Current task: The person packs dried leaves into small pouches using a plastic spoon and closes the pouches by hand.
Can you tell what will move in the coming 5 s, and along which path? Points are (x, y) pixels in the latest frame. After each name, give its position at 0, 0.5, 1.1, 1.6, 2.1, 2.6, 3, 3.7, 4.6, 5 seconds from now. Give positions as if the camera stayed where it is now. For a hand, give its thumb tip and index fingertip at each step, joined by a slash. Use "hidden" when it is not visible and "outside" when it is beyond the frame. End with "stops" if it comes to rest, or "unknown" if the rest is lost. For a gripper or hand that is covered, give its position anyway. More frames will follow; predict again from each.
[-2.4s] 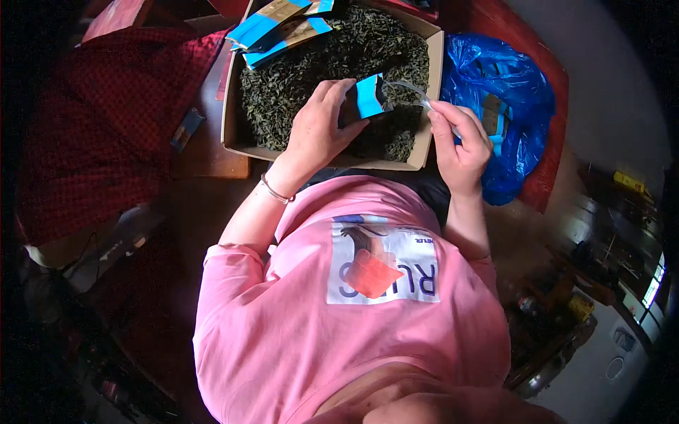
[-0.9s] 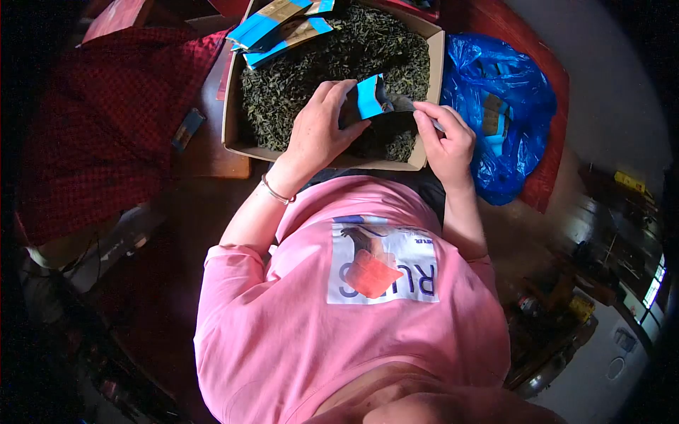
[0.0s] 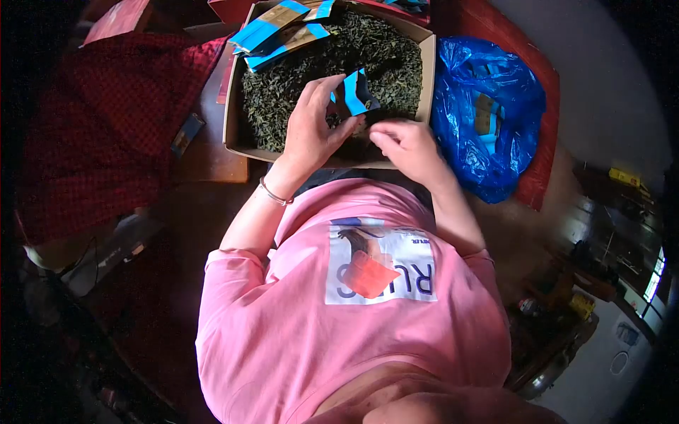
clear plastic spoon: (366, 131) (428, 103) (384, 112) (397, 113) (386, 122) (384, 120) (385, 122) (382, 123) hidden hidden
blue and gold pouch: (349, 98) (357, 101) (359, 103) (336, 69) outside outside hidden hidden hidden hidden
blue and gold pouch: (269, 25) (269, 25) (269, 25) (269, 25) (269, 25) (269, 25) (281, 14) (279, 26) (378, 114) (378, 129)
left hand: (356, 117)/(344, 76) (356, 124)/(350, 82) (359, 126)/(353, 82) (356, 91)/(334, 47) outside outside (297, 21)/outside (286, 45)/(268, 25) (376, 129)/(399, 88) (374, 139)/(404, 98)
right hand: (372, 135)/(371, 129) (454, 106)/(444, 99) (395, 134)/(392, 123) (410, 123)/(410, 116) (393, 131)/(396, 126) (390, 133)/(394, 126) (393, 131)/(396, 126) (392, 131)/(395, 126) (390, 131)/(396, 131) (392, 133)/(399, 134)

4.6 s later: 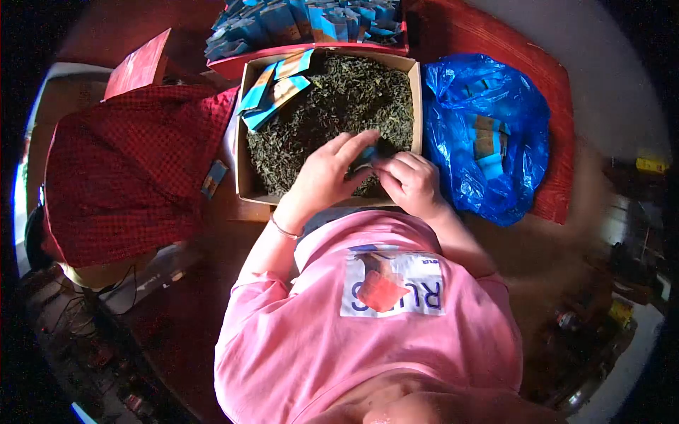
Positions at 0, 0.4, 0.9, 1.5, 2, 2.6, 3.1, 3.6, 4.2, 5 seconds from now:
blue and gold pouch: (366, 157) (369, 170) (367, 167) (367, 172) (369, 171) (372, 169) (371, 167) (369, 169) (362, 172) (355, 165)
left hand: (365, 172)/(377, 131) (367, 181)/(386, 139) (359, 172)/(377, 142) (361, 179)/(386, 149) (368, 180)/(388, 146) (363, 179)/(388, 145) (361, 176)/(383, 145) (375, 179)/(385, 147) (373, 179)/(377, 156) (362, 169)/(369, 144)

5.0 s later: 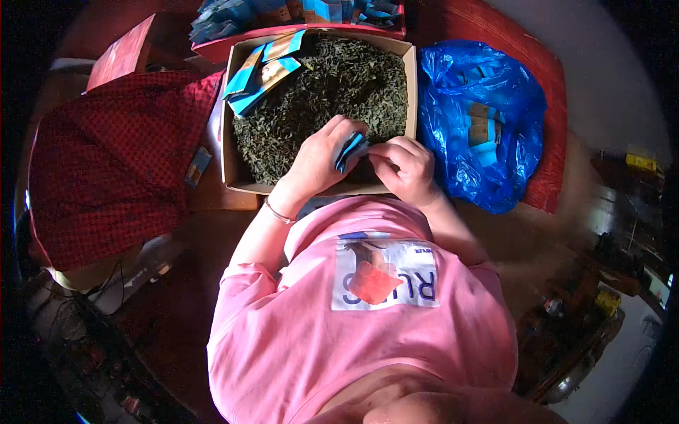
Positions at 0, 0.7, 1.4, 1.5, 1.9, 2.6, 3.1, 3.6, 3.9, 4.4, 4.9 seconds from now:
blue and gold pouch: (348, 151) (349, 158) (343, 141) (344, 141) (341, 136) (353, 151) (357, 154) (358, 155) (346, 149) (339, 137) (333, 129)
left hand: (355, 154)/(363, 129) (356, 170)/(361, 149) (352, 158)/(345, 121) (352, 159)/(345, 121) (350, 155)/(346, 115) (351, 160)/(362, 133) unknown
right hand: (374, 157)/(374, 152) (371, 159)/(374, 154) (368, 162)/(369, 155) (368, 161)/(369, 156) (366, 166)/(373, 161) (367, 164)/(374, 160) (371, 165)/(379, 161) (370, 165)/(378, 160) (368, 159)/(369, 154) (353, 162)/(349, 154) (388, 143)/(381, 143)

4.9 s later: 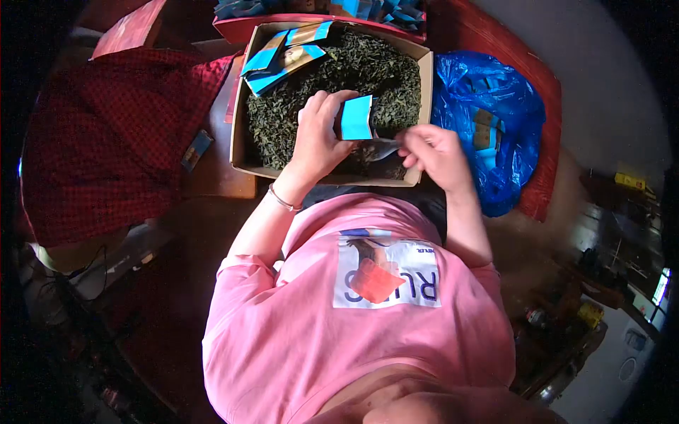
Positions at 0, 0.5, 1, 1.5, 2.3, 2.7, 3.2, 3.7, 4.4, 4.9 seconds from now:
clear plastic spoon: (390, 146) (422, 123) (416, 126) (378, 135) (387, 149) (391, 155) (396, 128) (378, 126) (386, 129) (387, 128)
blue and gold pouch: (352, 119) (360, 123) (359, 123) (356, 130) (347, 121) (347, 119) (354, 127) (356, 126) (361, 130) (360, 130)
left hand: (355, 136)/(354, 96) (355, 142)/(359, 100) (354, 142)/(359, 100) (382, 156)/(370, 105) (375, 146)/(354, 94) (374, 142)/(353, 92) (376, 147)/(366, 101) (370, 144)/(366, 102) (369, 147)/(371, 107) unknown
right hand: (403, 138)/(395, 138) (447, 119)/(433, 117) (437, 125)/(425, 120) (394, 153)/(389, 143) (357, 157)/(360, 152) (403, 141)/(394, 142) (417, 130)/(407, 121) (395, 143)/(391, 129) (398, 142)/(393, 127) (399, 140)/(396, 126)

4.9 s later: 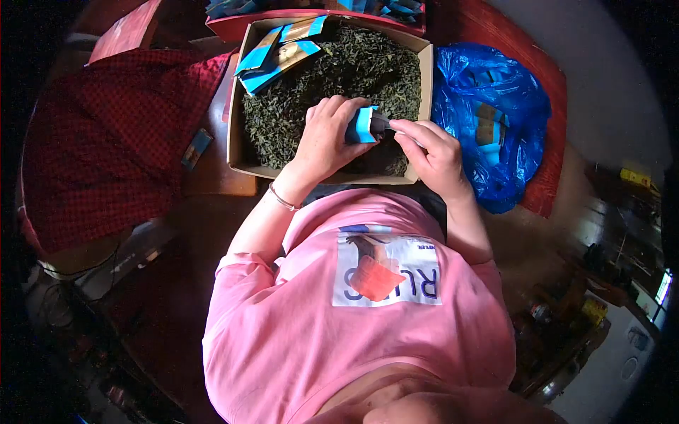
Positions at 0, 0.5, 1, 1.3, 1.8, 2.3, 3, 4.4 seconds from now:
clear plastic spoon: (385, 125) (386, 127) (386, 128) (387, 129) (388, 130) (413, 107) hidden (391, 107)
blue and gold pouch: (358, 127) (357, 127) (358, 130) (362, 131) (363, 134) (350, 116) (342, 114) (340, 113)
right hand: (398, 137)/(393, 123) (398, 136)/(392, 123) (399, 134)/(394, 124) (400, 135)/(394, 124) (398, 133)/(394, 124) (426, 120)/(428, 108) (363, 145)/(359, 141) (403, 117)/(400, 106)

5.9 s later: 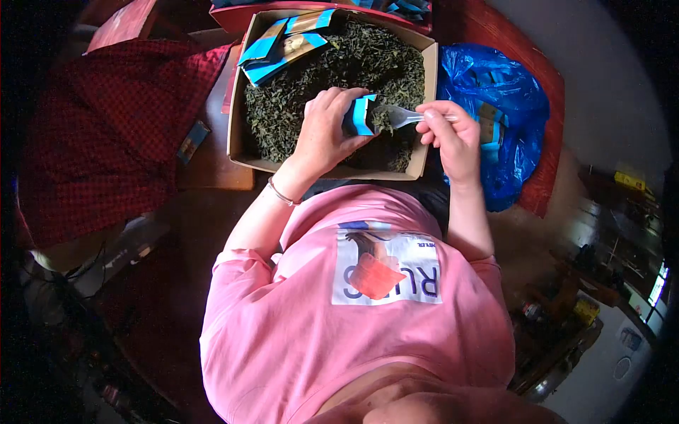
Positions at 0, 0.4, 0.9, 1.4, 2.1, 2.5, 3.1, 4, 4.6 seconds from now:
clear plastic spoon: (406, 117) (397, 116) (400, 111) (401, 115) (397, 117) (404, 112) (385, 128) (384, 138) (371, 142)
blue and gold pouch: (355, 116) (359, 117) (359, 117) (359, 118) (361, 119) (358, 113) (353, 106) outside outside
left hand: (372, 137)/(365, 92) (372, 138)/(369, 96) (374, 136)/(369, 94) (374, 136)/(368, 96) (374, 137)/(371, 99) (372, 131)/(366, 92) (375, 130)/(357, 82) outside outside
right hand: (428, 111)/(417, 107) (413, 118)/(404, 111) (412, 126)/(409, 112) (417, 124)/(414, 113) (412, 125)/(408, 115) (419, 121)/(415, 113) (394, 134)/(393, 127) (394, 149)/(396, 144) (390, 147)/(389, 142)

